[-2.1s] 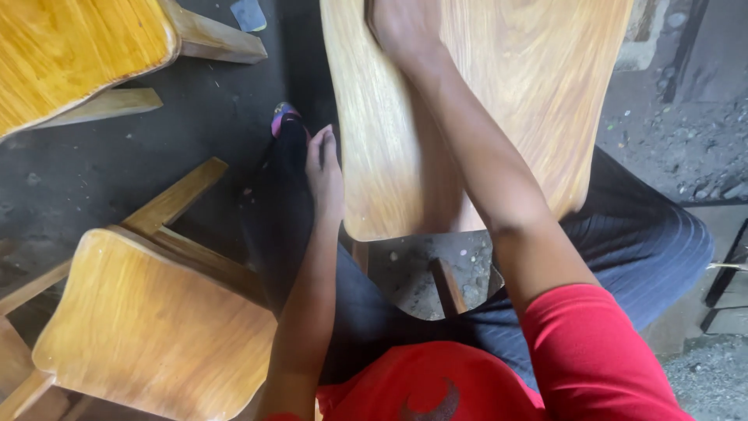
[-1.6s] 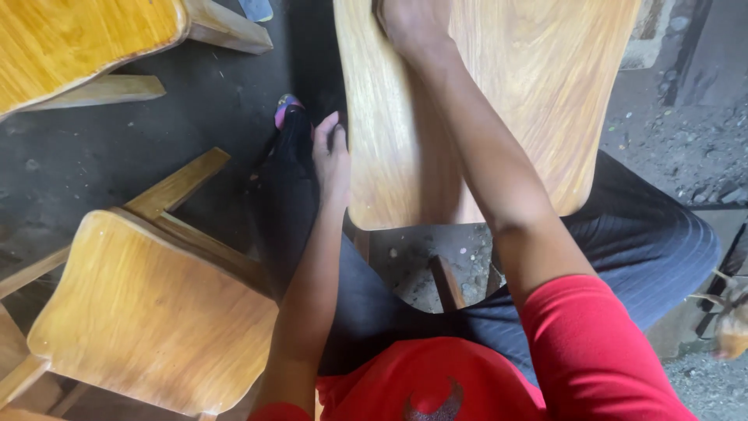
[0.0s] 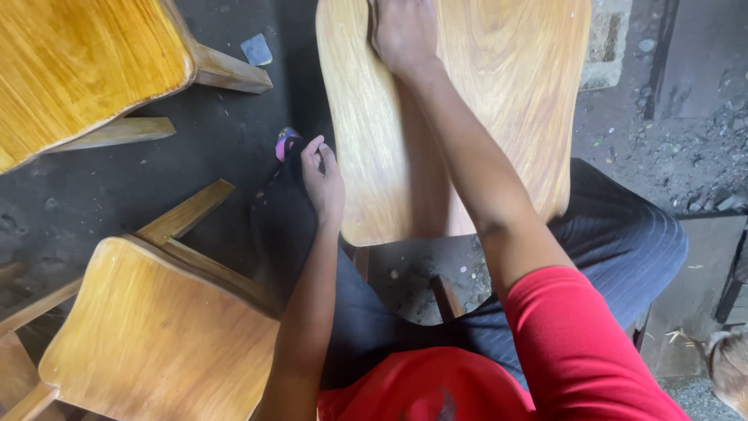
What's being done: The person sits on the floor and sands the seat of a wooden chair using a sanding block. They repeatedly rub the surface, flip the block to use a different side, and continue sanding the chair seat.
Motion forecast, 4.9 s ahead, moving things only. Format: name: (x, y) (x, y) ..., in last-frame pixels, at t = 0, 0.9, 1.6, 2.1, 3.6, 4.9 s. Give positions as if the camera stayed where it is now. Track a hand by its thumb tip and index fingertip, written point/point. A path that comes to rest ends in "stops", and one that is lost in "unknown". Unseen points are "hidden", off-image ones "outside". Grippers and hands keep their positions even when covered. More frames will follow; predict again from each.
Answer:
small worn white sanding pad: hidden (406, 35) outside hidden hidden (381, 169)
left hand: (321, 147)/(321, 139) (324, 148)/(324, 138) (320, 145)/(325, 170) (318, 145)/(323, 169) (318, 145)/(327, 161) (324, 143)/(335, 136)
right hand: outside/(383, 11) (408, 68)/(391, 35) outside outside outside (382, 194)/(374, 158)

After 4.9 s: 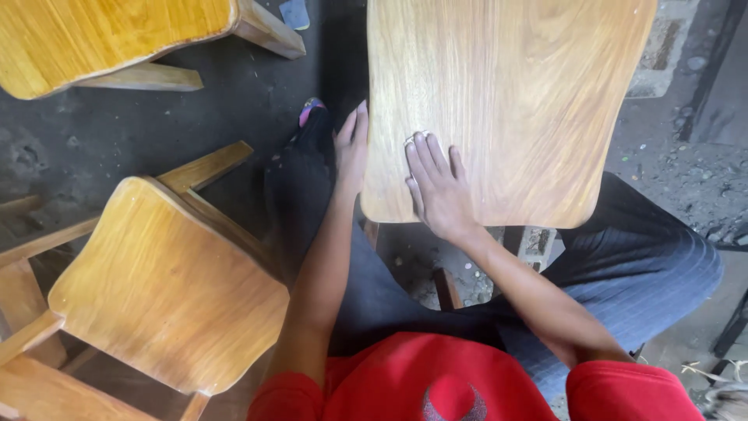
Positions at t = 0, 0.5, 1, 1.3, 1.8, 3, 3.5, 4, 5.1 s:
small worn white sanding pad: (416, 141) (371, 129) (374, 35) (372, 57) (368, 98) (373, 218) (373, 214) (393, 211) (387, 214)
left hand: (361, 108)/(371, 104) (322, 111)/(348, 106) (313, 116)/(338, 110) (307, 122)/(329, 114) (291, 140)/(315, 127) (320, 154)/(336, 147) (333, 158)/(363, 159) (335, 156)/(363, 157) (337, 156)/(369, 155)
right hand: (413, 167)/(411, 129) (373, 155)/(362, 122) (382, 57)/(380, 55) (384, 58)/(384, 58) (374, 133)/(363, 129) (396, 243)/(368, 231) (397, 227)/(367, 220) (417, 227)/(381, 225) (395, 231)/(389, 231)

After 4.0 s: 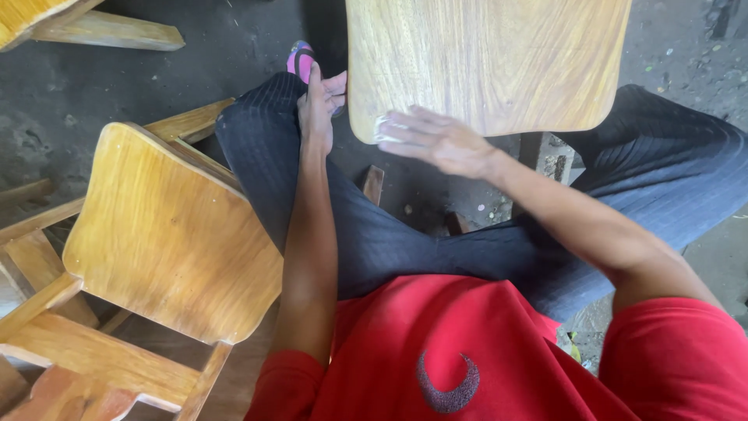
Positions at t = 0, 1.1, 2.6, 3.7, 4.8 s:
small worn white sanding pad: (387, 129) (379, 129) (387, 134) (461, 116) (625, 63)
left hand: (315, 68)/(348, 74) (320, 74)/(356, 74) (342, 64)/(356, 80) (344, 59)/(340, 49) (341, 60)/(338, 50)
right hand: (415, 146)/(374, 144) (390, 147)/(383, 148) (407, 147)/(402, 154) (445, 142)/(468, 111) (623, 78)/(611, 67)

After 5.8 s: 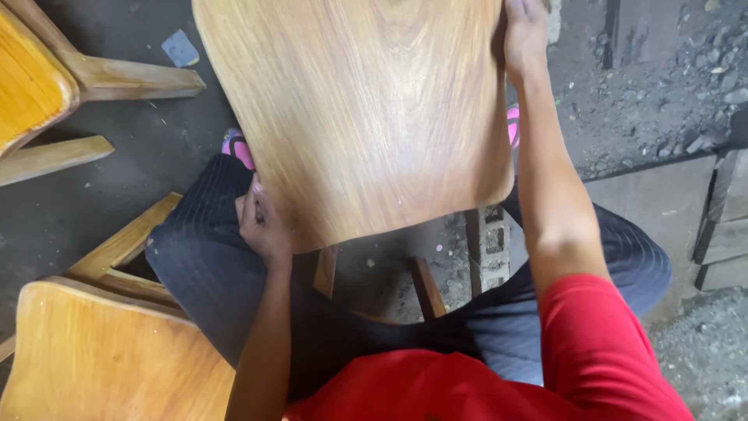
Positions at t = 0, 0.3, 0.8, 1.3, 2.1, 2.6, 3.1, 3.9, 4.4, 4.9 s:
small worn white sanding pad: (516, 50) (514, 14) (515, 45) (477, 217) (434, 218) (364, 242) (383, 237) (350, 241) (383, 234) (483, 212)
right hand: (512, 3)/(492, 1) (514, 17)/(500, 32) (515, 48)/(501, 48) (486, 203)/(481, 194) (439, 211)/(437, 202) (378, 232)/(371, 224) (382, 234)/(383, 223) (357, 236)/(352, 232) (386, 228)/(388, 219) (484, 209)/(483, 195)

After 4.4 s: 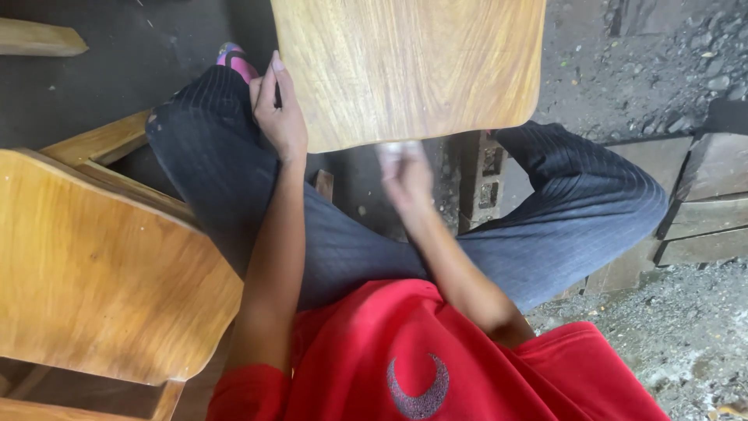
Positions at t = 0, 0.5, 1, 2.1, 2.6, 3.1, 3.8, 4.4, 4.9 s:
small worn white sanding pad: (397, 151) (498, 141) (332, 162) (369, 65) outside hidden hidden outside (365, 18)
left hand: (280, 71)/(273, 56) (280, 71)/(272, 56) (280, 68)/(275, 54) (289, 136)/(314, 124) (290, 133)/(291, 127) (290, 132)/(292, 122) (284, 118)/(287, 111) (306, 63)/(291, 36) (347, 5)/outside
right hand: (402, 144)/(405, 135) (500, 136)/(499, 124) (339, 152)/(336, 140) (360, 109)/(357, 68) outside outside unknown

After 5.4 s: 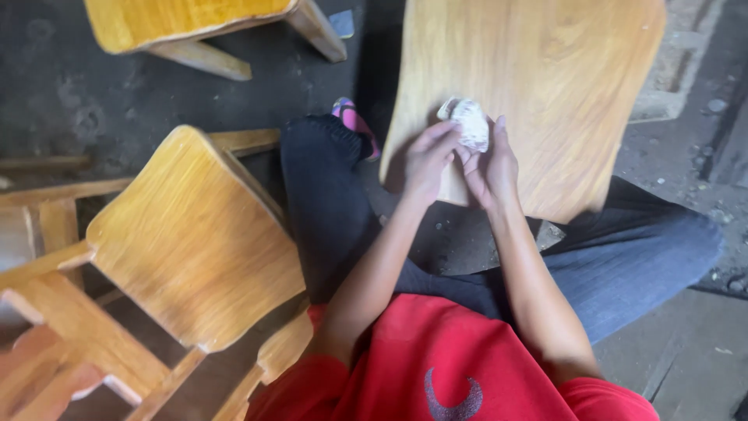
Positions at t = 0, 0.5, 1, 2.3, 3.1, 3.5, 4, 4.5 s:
small worn white sanding pad: (465, 124) (460, 128) (447, 144) (429, 133) (470, 110) (492, 49) (504, 47) (517, 46)
left hand: (460, 130)/(451, 119) (462, 129)/(451, 124) (424, 169)/(450, 152) (423, 146)/(435, 128) (441, 130)/(478, 106) (464, 70)/(493, 45) outside (499, 79)/(519, 50)
right hand: (493, 124)/(483, 110) (469, 136)/(470, 136) (554, 136)/(550, 132) (517, 139)/(523, 132) (555, 118)/(569, 106) stops

